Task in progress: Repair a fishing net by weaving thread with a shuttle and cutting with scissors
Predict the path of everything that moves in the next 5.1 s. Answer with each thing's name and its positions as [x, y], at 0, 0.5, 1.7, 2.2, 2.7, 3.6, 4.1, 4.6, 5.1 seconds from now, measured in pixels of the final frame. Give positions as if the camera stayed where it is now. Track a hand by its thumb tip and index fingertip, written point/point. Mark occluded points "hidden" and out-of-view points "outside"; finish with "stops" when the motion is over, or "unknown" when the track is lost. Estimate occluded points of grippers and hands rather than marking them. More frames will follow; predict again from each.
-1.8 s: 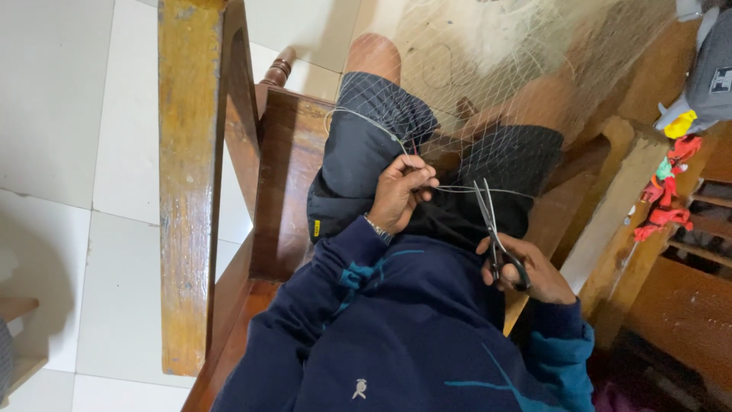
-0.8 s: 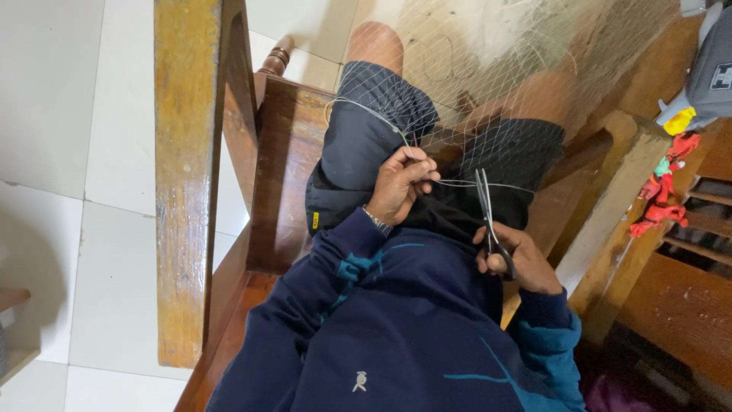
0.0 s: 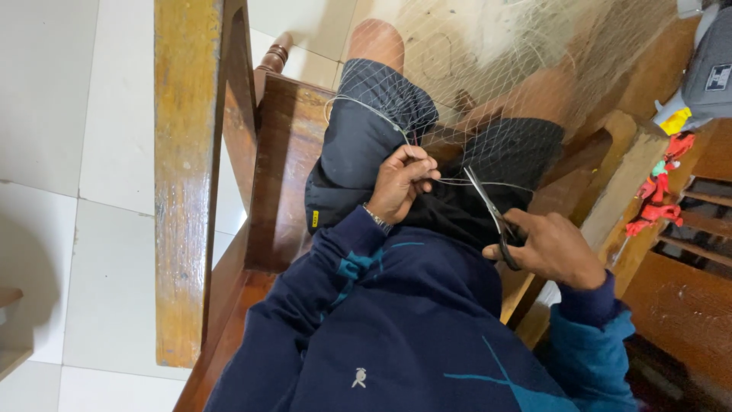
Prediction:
black-handled scissors: [496, 219] [493, 215] [484, 196] [487, 199] [498, 231] [491, 215] [484, 210] [481, 211] [484, 221]
right hand: [486, 253]/[507, 233] [482, 251]/[504, 223] [475, 229]/[504, 205] [485, 231]/[498, 211] [507, 257]/[481, 249] [486, 239]/[489, 245] [476, 233]/[474, 236] [474, 232]/[469, 231] [475, 251]/[473, 241]

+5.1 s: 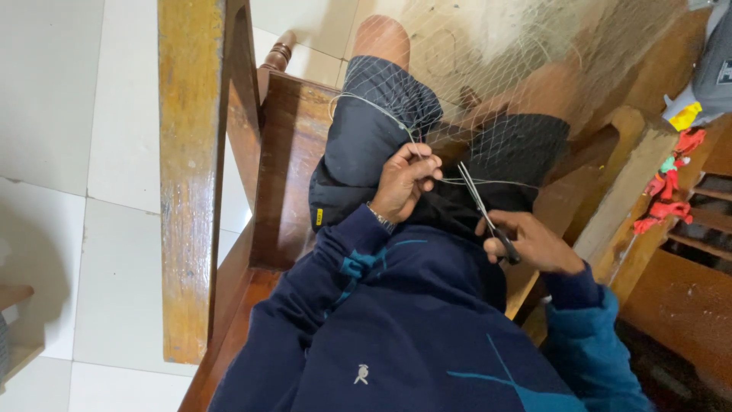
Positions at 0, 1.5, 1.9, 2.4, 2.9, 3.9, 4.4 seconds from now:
black-handled scissors: [487, 217] [495, 209] [489, 193] [490, 189] [485, 184] [481, 187] [468, 203]
fishing net: [506, 79] [497, 77] [498, 77] [495, 74] [494, 75] [496, 75] [487, 73]
left hand: [435, 162]/[430, 150] [452, 171]/[456, 171] [451, 176]/[451, 173] [449, 179]/[451, 176] [451, 189]/[454, 182] [452, 191]/[454, 186] [448, 183]/[449, 185]
right hand: [479, 249]/[476, 238] [487, 245]/[500, 225] [497, 232]/[507, 201] [509, 229]/[503, 189] [513, 212]/[495, 191] [507, 222]/[494, 197] [489, 243]/[476, 208]

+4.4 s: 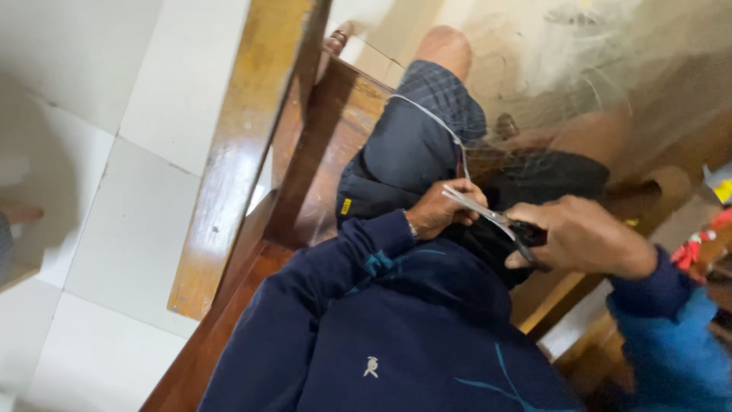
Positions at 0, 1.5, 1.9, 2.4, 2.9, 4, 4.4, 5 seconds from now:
black-handled scissors: [500, 223] [349, 108] [363, 124] [361, 154] stops
pink netting shuttle: hidden [459, 160] [509, 173] [551, 188] [527, 217] [546, 219] [528, 225] [510, 224]
fishing net: [543, 103] [578, 108] [578, 108] [571, 114] [576, 122] [576, 125] stops
left hand: [483, 201]/[482, 203] [353, 124]/[343, 120] [363, 135]/[353, 119] [504, 165]/[500, 158] [480, 172]/[482, 188] [495, 215]/[492, 203] [490, 220]/[488, 211] [480, 221]/[480, 213]
right hand: [514, 267]/[508, 230] [455, 183]/[463, 168] [499, 181]/[499, 180] [545, 196]/[537, 196] [521, 225]/[519, 219] [570, 231]/[562, 221] [545, 229]/[538, 225] [512, 218]/[511, 220]

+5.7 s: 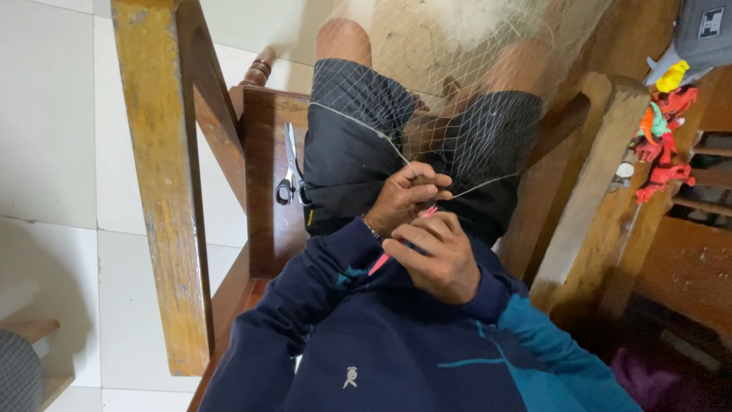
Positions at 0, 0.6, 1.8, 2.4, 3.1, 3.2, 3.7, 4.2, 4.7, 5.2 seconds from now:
pink netting shuttle: [398, 246] [360, 232] [321, 195] [256, 225] [206, 254] [205, 254] [196, 264] [190, 273] [337, 165] [469, 198]
left hand: [434, 189]/[431, 175] [437, 193]/[436, 178] [449, 191]/[434, 179] [446, 186]/[429, 178] [444, 183]/[426, 176] [445, 183]/[426, 177] [444, 182]/[427, 177] [444, 184]/[424, 181] [440, 193]/[419, 190] [441, 200]/[424, 193]
right hand: [396, 246]/[383, 245] [369, 222]/[353, 221] [323, 199]/[317, 192] [274, 217]/[259, 224] [232, 238]/[216, 244] [230, 238]/[217, 245] [225, 244]/[205, 252] [224, 257]/[206, 257] [334, 156]/[345, 169] [476, 200]/[477, 190]

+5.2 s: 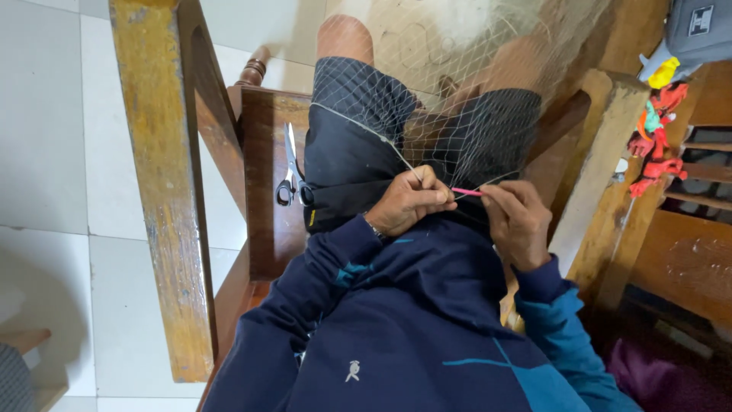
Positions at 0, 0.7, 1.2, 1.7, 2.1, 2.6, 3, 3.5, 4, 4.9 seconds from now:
pink netting shuttle: [474, 193] [433, 178] [451, 194] [467, 202] [461, 202] [415, 224] [352, 294] [300, 303] [289, 291] [285, 295]
right hand: [480, 195]/[481, 186] [446, 187]/[444, 172] [466, 189]/[460, 193] [477, 201]/[476, 203] [461, 204]/[460, 206] [425, 215]/[427, 212] [358, 297]/[355, 298] [312, 307]/[310, 320] [304, 296]/[297, 308] [294, 299]/[304, 320]

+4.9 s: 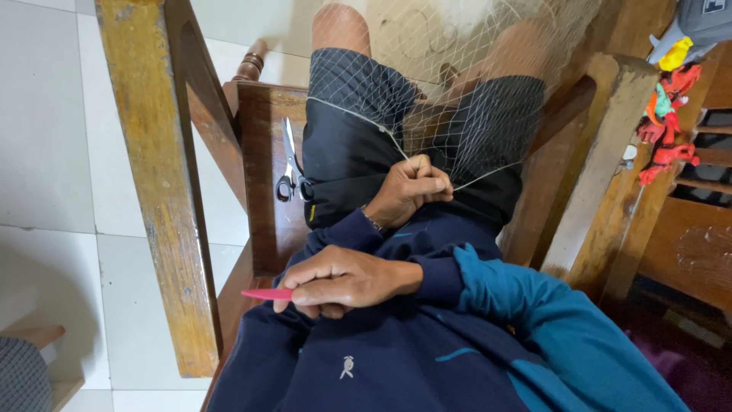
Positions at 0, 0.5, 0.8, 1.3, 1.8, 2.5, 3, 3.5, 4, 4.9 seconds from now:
pink netting shuttle: [277, 294] [282, 290] [384, 213] [473, 169] [440, 175] [335, 278] [317, 286] [311, 303] [293, 357] [289, 401]
left hand: [445, 184]/[418, 185] [439, 178]/[422, 184] [435, 182]/[412, 177] [437, 180]/[413, 182] [428, 183]/[409, 180] [424, 180]/[408, 178] [434, 181]/[408, 179] [431, 175]/[406, 176] [427, 173]/[400, 172] [428, 167]/[401, 168]
right hand: [286, 297]/[297, 318] [293, 294]/[297, 314] [399, 227]/[382, 220] [490, 169]/[485, 168] [451, 167]/[444, 162] [356, 264]/[345, 266] [335, 273]/[328, 274] [331, 290]/[320, 288] [307, 338]/[296, 341] [305, 378]/[291, 384]

